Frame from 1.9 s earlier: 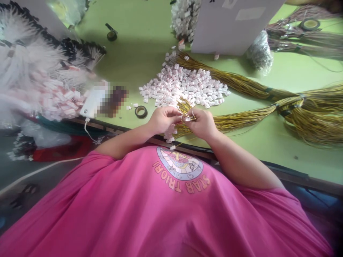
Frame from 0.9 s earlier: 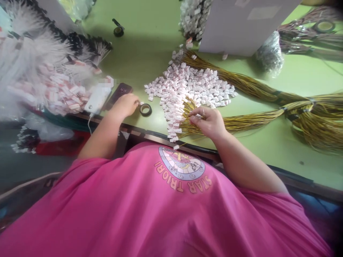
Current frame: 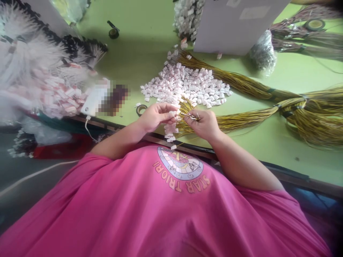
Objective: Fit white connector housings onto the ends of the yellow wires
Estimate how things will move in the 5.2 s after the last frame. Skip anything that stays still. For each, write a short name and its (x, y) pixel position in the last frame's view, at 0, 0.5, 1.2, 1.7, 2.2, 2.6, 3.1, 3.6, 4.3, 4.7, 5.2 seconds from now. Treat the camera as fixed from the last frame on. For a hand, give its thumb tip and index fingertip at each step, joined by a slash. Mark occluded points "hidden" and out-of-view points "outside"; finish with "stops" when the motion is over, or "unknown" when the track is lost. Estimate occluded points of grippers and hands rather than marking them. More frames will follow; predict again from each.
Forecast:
black tape roll: (141, 110) (141, 110) (141, 110) (141, 110) (141, 110) (141, 110) (141, 110) (146, 110) (134, 83) stops
white connector housing: hidden hidden hidden (149, 95) (180, 112) (181, 114) (183, 116) hidden hidden hidden hidden
white connector housing: hidden hidden hidden hidden (138, 104) (138, 104) (138, 104) (138, 104) (138, 104) (146, 103) (175, 115)
left hand: (176, 116)/(176, 111) (178, 119)/(178, 114) (161, 109)/(162, 106) (152, 101)/(151, 99) (181, 115)/(179, 111) (182, 118)/(183, 114) (182, 119)/(183, 117) (146, 113)/(149, 107) (135, 89)/(134, 83) (145, 107)/(145, 106) (171, 119)/(166, 121)
right hand: (185, 119)/(186, 122) (185, 117)/(185, 122) (187, 113)/(184, 114) (188, 117)/(187, 119) (188, 117)/(187, 119) (186, 118)/(187, 121) (184, 119)/(185, 122) (185, 118)/(183, 116) (187, 120)/(183, 120) (183, 120)/(180, 119) (185, 120)/(183, 122)

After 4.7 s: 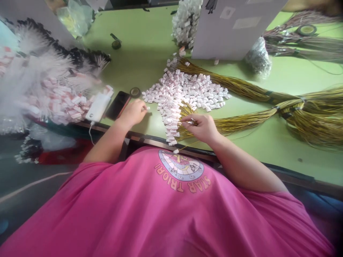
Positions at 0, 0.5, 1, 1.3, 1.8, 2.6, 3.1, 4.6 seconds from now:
white connector housing: (147, 109) (176, 119) (181, 119) (181, 117) (182, 120) hidden hidden hidden
left hand: (147, 111)/(146, 111) (172, 123)/(167, 125) (180, 124)/(179, 118) (179, 121)/(179, 117) (181, 123)/(180, 120) (146, 95)/(147, 95) (167, 107)/(169, 108) (151, 102)/(149, 101)
right hand: (183, 123)/(181, 123) (185, 124)/(183, 126) (186, 122)/(184, 123) (188, 122)/(185, 121) (186, 126)/(180, 125) (189, 122)/(190, 123) stops

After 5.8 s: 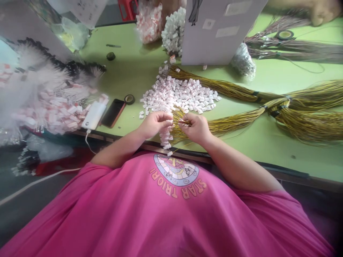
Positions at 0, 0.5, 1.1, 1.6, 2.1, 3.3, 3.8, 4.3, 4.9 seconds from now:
white connector housing: hidden hidden (142, 112) (171, 117) (174, 121) hidden hidden hidden hidden
white connector housing: hidden hidden hidden hidden (142, 117) (144, 116) (174, 117) (177, 121) (172, 120)
left hand: (173, 124)/(172, 121) (176, 125)/(174, 123) (144, 112)/(143, 112) (166, 116)/(166, 115) (173, 123)/(173, 121) (144, 118)/(147, 116) (174, 119)/(174, 116) (177, 124)/(177, 121) (171, 122)/(172, 120)

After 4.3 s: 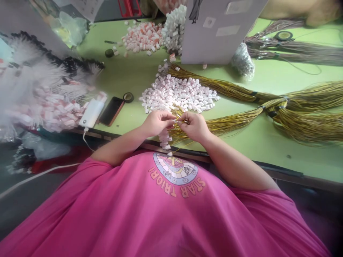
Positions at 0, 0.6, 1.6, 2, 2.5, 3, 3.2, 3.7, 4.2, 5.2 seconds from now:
white connector housing: hidden hidden (172, 115) (174, 116) (175, 117) (177, 119) hidden hidden hidden hidden
white connector housing: hidden hidden hidden hidden hidden hidden hidden hidden (143, 101) (172, 114)
left hand: (175, 123)/(175, 120) (170, 121)/(171, 118) (172, 115)/(171, 114) (173, 118)/(172, 115) (175, 121)/(175, 118) (176, 122)/(177, 121) (172, 119)/(173, 117) (140, 102)/(141, 98) (142, 101)/(141, 100) (174, 122)/(173, 118)

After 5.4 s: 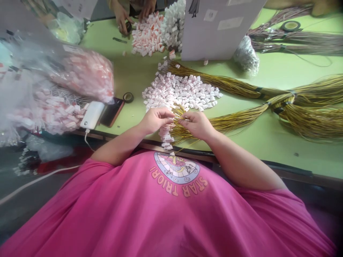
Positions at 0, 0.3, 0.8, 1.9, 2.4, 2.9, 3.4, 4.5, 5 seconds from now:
white connector housing: hidden hidden hidden (145, 99) (173, 115) (175, 115) (179, 118) hidden hidden
left hand: (175, 121)/(174, 118) (175, 121)/(174, 118) (178, 124)/(176, 122) (149, 103)/(147, 103) (174, 120)/(173, 115) (174, 118)/(174, 117) (179, 121)/(179, 120) (170, 118)/(171, 115) (174, 121)/(176, 117)

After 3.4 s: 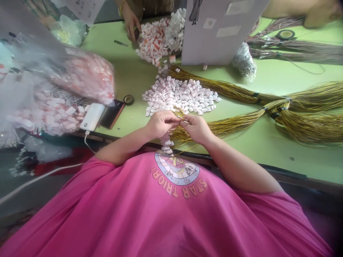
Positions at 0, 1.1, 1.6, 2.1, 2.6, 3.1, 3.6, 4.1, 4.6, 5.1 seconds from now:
white connector housing: hidden (171, 119) (174, 121) (178, 124) hidden hidden hidden hidden hidden hidden
white connector housing: hidden hidden hidden hidden (149, 110) (167, 114) (175, 118) (172, 119) (176, 121) hidden
left hand: (178, 125)/(178, 124) (170, 122)/(171, 119) (174, 125)/(175, 121) (176, 127)/(178, 127) (148, 110)/(146, 111) (164, 118)/(164, 114) (175, 119)/(175, 117) (175, 121)/(174, 117) (176, 125)/(177, 122) (164, 119)/(167, 115)
right hand: (179, 123)/(180, 127) (181, 123)/(182, 125) (180, 123)/(181, 127) (179, 125)/(179, 128) (181, 121)/(179, 119) (179, 123)/(180, 125) (179, 122)/(181, 128) (181, 122)/(183, 128) (177, 124)/(180, 130) (180, 122)/(179, 124)

